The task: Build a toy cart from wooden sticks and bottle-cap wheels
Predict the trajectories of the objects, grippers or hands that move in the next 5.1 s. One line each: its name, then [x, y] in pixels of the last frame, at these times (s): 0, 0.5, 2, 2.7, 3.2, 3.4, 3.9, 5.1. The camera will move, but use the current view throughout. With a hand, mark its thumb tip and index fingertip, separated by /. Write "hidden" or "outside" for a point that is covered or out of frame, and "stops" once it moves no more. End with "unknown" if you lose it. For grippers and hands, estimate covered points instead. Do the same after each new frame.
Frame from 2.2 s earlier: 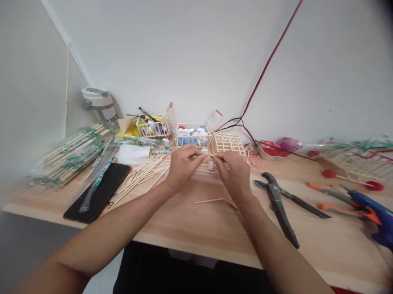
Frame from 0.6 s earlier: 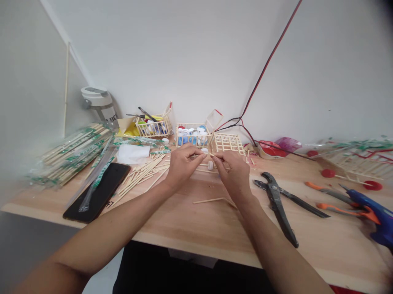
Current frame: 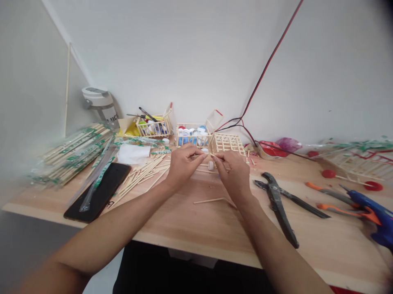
left hand: [205, 154]/[206, 157] [205, 154]/[206, 157] [205, 157]/[208, 154] [206, 158]/[209, 154] [207, 158]/[211, 157] [207, 158]/[210, 150] [208, 159]/[208, 159] [210, 160]/[211, 151]

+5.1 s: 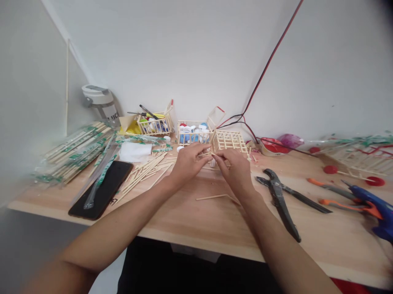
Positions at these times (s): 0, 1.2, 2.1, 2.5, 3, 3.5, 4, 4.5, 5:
angled wooden stick piece: [212, 154] [217, 156] [229, 192] [228, 193] [228, 191] [227, 193] [226, 193] [227, 193] [230, 189]
left hand: [212, 157]/[213, 148] [213, 156]/[214, 156] [219, 188]/[223, 187] [221, 191]/[224, 192] [218, 189]/[225, 191] [216, 192]/[223, 196] [213, 181]/[220, 186] [219, 191]/[219, 194] [223, 190]/[226, 192]
right hand: [214, 156]/[213, 159] [227, 157]/[224, 160] [243, 200]/[241, 204] [239, 201]/[239, 203] [240, 200]/[240, 201] [241, 199]/[238, 202] [245, 198]/[240, 200] [238, 201]/[238, 202] [242, 197]/[243, 199]

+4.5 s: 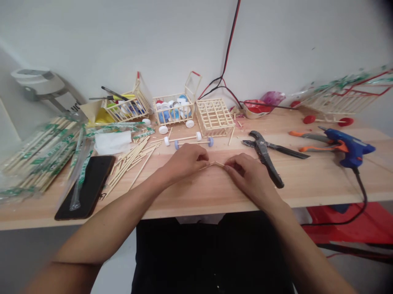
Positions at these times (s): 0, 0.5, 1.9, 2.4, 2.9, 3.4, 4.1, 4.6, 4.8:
angled wooden stick piece: [215, 163] [217, 158] [202, 139] stops
left hand: [207, 162]/[208, 165] [210, 160]/[214, 161] [196, 133]/[196, 145] [200, 136]/[197, 148] [201, 138]/[198, 149] [199, 140]/[199, 141] [199, 140]/[201, 130] [200, 139]/[197, 144] [199, 139]/[199, 142]
right hand: [226, 167]/[226, 168] [229, 162]/[230, 164] [208, 139]/[208, 140] [208, 141]/[209, 143] [208, 143]/[209, 146] [209, 142]/[210, 144] [212, 141]/[211, 142] [210, 142]/[210, 145] [209, 143]/[209, 141]

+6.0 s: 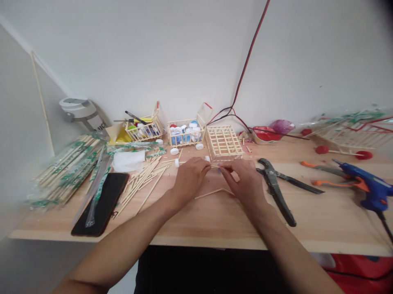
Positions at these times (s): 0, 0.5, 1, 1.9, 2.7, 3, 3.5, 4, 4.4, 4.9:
angled wooden stick piece: [214, 167] [213, 168] [214, 167] [215, 164] [215, 165] [216, 163] [222, 167] stops
left hand: [210, 168]/[210, 167] [210, 168]/[205, 171] [214, 170]/[208, 166] [213, 170]/[211, 157] [214, 170]/[211, 163] [211, 167]/[212, 172] [222, 173]/[225, 176] [223, 175]/[225, 180] stops

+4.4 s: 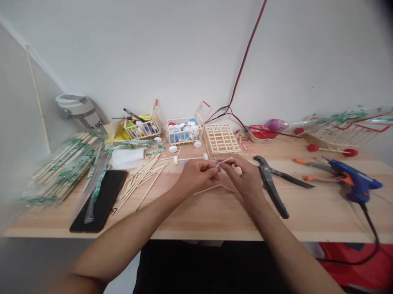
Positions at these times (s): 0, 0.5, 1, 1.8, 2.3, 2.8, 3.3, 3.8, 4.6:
angled wooden stick piece: [220, 163] [220, 163] [219, 165] [223, 174] [219, 167] [203, 159] [199, 159] [188, 154] [195, 158]
angled wooden stick piece: [214, 186] [214, 186] [214, 186] [220, 179] [217, 171] [199, 164] [196, 163] [187, 157] [193, 162]
left hand: [220, 169]/[221, 174] [220, 170]/[221, 175] [220, 171]/[220, 178] [216, 177]/[217, 182] [214, 171]/[215, 177] [208, 154]/[208, 159] [204, 150]/[204, 156] [191, 143]/[192, 146] [200, 149]/[200, 155]
right hand: [222, 164]/[221, 166] [222, 164]/[221, 168] [221, 165]/[219, 169] [230, 182]/[230, 184] [224, 169]/[224, 165] [214, 151]/[213, 155] [220, 147]/[216, 150] [308, 127]/[295, 134] [220, 147]/[224, 161]

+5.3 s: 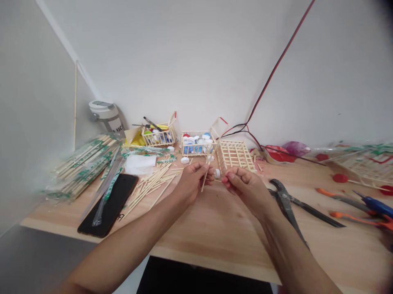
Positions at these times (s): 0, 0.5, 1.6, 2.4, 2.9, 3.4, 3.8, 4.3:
angled wooden stick piece: [206, 172] [208, 176] [217, 183] [219, 187] stops
angled wooden stick piece: [205, 176] [207, 180] [215, 187] [217, 192] stops
left hand: [213, 164]/[213, 169] [217, 166]/[215, 172] [225, 175]/[225, 180] [229, 182]/[229, 184] [229, 182]/[228, 183] [230, 184]/[229, 185] stops
right hand: [227, 173]/[227, 178] [230, 169]/[235, 185] [225, 173]/[222, 170] [223, 175]/[224, 181] [225, 174]/[222, 172] [222, 177]/[221, 184] [226, 174]/[223, 171] [222, 177]/[222, 184]

